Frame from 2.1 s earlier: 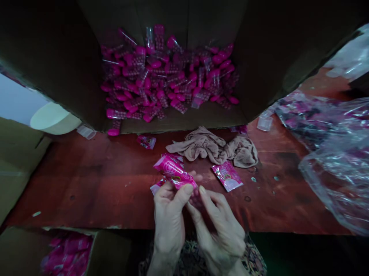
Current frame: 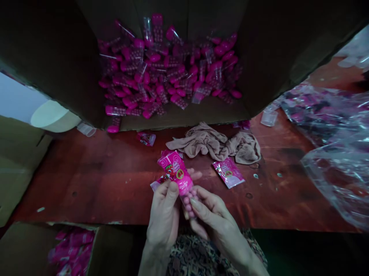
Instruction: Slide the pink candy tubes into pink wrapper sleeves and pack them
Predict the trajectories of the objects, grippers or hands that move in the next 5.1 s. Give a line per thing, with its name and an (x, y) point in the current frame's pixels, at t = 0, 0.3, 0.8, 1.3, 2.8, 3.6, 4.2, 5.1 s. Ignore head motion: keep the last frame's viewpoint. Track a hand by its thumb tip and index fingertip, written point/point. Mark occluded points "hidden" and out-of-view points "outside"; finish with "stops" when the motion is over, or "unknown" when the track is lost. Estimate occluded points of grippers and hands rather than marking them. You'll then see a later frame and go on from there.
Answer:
pink printed wrapper sleeve: (175, 172) (175, 175) (174, 178) (169, 176) (204, 181) (193, 175) (192, 171) (188, 173)
clear candy tube with pink cap: (189, 199) (188, 199) (189, 202) (185, 200) (178, 200) (176, 193) (181, 194) (184, 205)
left hand: (176, 177)/(189, 174) (178, 183)/(190, 177) (181, 189)/(190, 180) (174, 189)/(185, 184) (187, 197)/(184, 193) (180, 192)/(176, 183) (177, 188)/(176, 180) (179, 191)/(181, 188)
right hand: (191, 196)/(187, 203) (190, 198)/(187, 208) (187, 210)/(179, 198) (190, 210)/(182, 193) (191, 186)/(189, 186) (185, 194)/(184, 186) (175, 199)/(175, 187) (185, 205)/(180, 210)

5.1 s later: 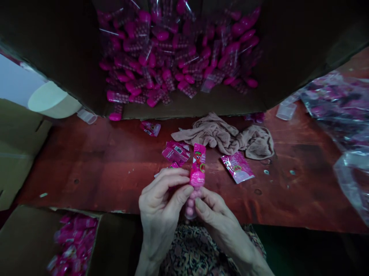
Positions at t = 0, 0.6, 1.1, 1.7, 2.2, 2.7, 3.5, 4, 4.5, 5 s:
pink printed wrapper sleeve: (198, 166) (184, 173) (191, 171) (176, 168) (172, 168) (178, 173) (190, 175) (189, 182) (167, 203) (164, 204)
clear candy tube with pink cap: (193, 199) (187, 197) (196, 193) (191, 187) (182, 189) (184, 188) (194, 181) (193, 188) (171, 208) (166, 208)
left hand: (188, 185)/(191, 181) (185, 180)/(191, 180) (194, 180)/(203, 173) (182, 177)/(194, 170) (169, 175)/(184, 166) (176, 178)/(193, 174) (199, 187)/(201, 176) (198, 199)/(201, 179) (163, 191)/(180, 185) (158, 189)/(176, 187)
right hand: (195, 199)/(188, 204) (183, 202)/(175, 197) (195, 200)/(189, 180) (194, 193)/(184, 193) (189, 187)/(184, 204) (192, 187)/(184, 201) (201, 180)/(192, 193) (200, 188)/(193, 199) (178, 220)/(168, 214) (181, 220)/(179, 212)

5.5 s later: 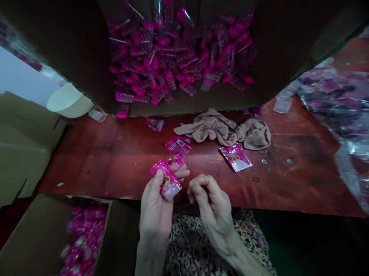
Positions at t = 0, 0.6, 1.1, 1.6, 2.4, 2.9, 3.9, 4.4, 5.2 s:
pink printed wrapper sleeve: (166, 180) (166, 181) (126, 191) hidden hidden hidden hidden hidden hidden
clear candy tube with pink cap: (167, 182) (167, 182) (127, 192) hidden hidden hidden hidden hidden hidden
pink printed wrapper sleeve: (174, 163) (174, 163) (174, 163) (171, 167) (176, 165) (174, 153) (180, 148) (196, 159) (188, 160)
flat shiny pink wrapper sleeve: (236, 157) (236, 157) (236, 157) (236, 157) (236, 157) (233, 154) (211, 153) stops
left hand: (163, 169)/(176, 167) (163, 170)/(158, 164) (115, 183)/(117, 178) (129, 180)/(125, 168) (171, 133)/(169, 134) (174, 152)/(168, 146) (176, 137)/(170, 140) (184, 152)/(180, 152) (182, 158)/(185, 155)
right hand: (193, 185)/(189, 192) (174, 186)/(170, 194) (169, 183)/(166, 180) (178, 169)/(175, 170) (188, 165)/(183, 169) (242, 158)/(239, 155) (210, 163)/(209, 156) (209, 170)/(201, 170) (209, 168)/(208, 168)

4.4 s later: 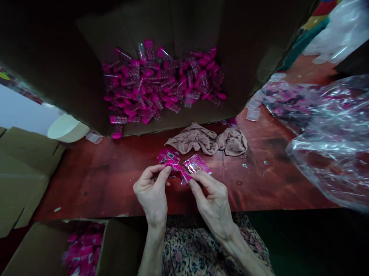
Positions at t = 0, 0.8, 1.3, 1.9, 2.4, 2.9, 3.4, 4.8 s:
pink printed wrapper sleeve: (178, 171) (171, 172) (175, 172) (175, 176) (144, 169) (139, 166) (137, 164) (164, 165)
clear candy tube with pink cap: hidden hidden hidden hidden hidden (177, 109) (167, 155) (185, 177)
left hand: (168, 166)/(165, 166) (168, 171)/(171, 168) (172, 171)/(176, 170) (170, 172)/(171, 174) (142, 166)/(141, 169) (135, 165)/(137, 168) (136, 163)/(137, 164) (164, 161)/(155, 156)
right hand: (191, 179)/(185, 181) (191, 177)/(190, 177) (185, 178)/(184, 180) (186, 176)/(183, 187) (174, 148)/(177, 160) (171, 109)/(174, 104) (171, 153)/(168, 162) (189, 174)/(185, 183)

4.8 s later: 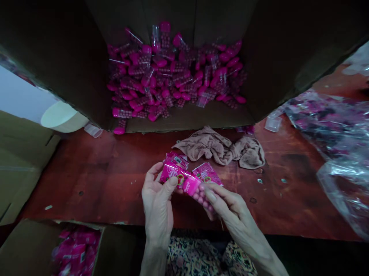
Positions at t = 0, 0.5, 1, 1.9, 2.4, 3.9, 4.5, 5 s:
pink printed wrapper sleeve: (178, 179) (178, 174) (184, 170) (183, 175) (180, 174) (174, 172) (175, 173) (174, 176)
clear candy tube with pink cap: (199, 193) (192, 191) (194, 189) (192, 198) (188, 198) (185, 193) stops
left hand: (176, 173)/(165, 163) (183, 174)/(184, 177) (193, 177)/(199, 177) (190, 188)/(192, 190) (185, 188)/(190, 189) (181, 180)/(185, 181) (175, 181)/(181, 186) (175, 184)/(180, 182)
right hand: (205, 191)/(199, 199) (199, 195)/(190, 193) (200, 195)/(190, 189) (200, 201)/(189, 196) (195, 200)/(185, 204) (190, 190)/(180, 196) (193, 193)/(187, 173) (193, 192)/(183, 176)

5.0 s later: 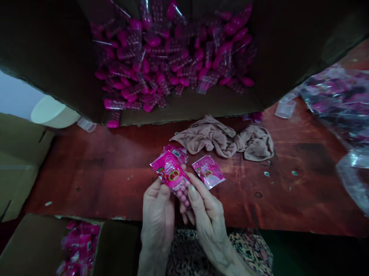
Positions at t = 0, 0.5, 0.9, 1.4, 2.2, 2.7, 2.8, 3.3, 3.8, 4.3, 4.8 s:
pink printed wrapper sleeve: (170, 172) (168, 173) (170, 172) (173, 176) (180, 178) (175, 183) (176, 184) (179, 195) (172, 184) (171, 190) (185, 199)
clear candy tube with pink cap: (180, 189) (177, 187) (178, 186) (178, 186) (177, 176) (171, 179) (174, 182) (178, 190) (168, 181) (169, 186) (184, 195)
left hand: (169, 181)/(176, 178) (165, 179)/(174, 182) (164, 176)/(173, 179) (171, 179)/(178, 183) (181, 182)/(185, 185) (176, 184)/(165, 165) (180, 187)/(164, 165) (178, 195)/(171, 174) (158, 179)/(159, 171) (168, 183)/(161, 172) (189, 196)/(179, 174)
right hand: (190, 189)/(181, 172) (187, 189)/(179, 171) (188, 188)/(180, 172) (187, 192)/(185, 171) (188, 189)/(182, 174) (183, 186)/(186, 153) (178, 186)/(174, 156) (175, 190)/(174, 174) (194, 186)/(191, 184) (183, 195)/(181, 189) (183, 178)/(181, 184)

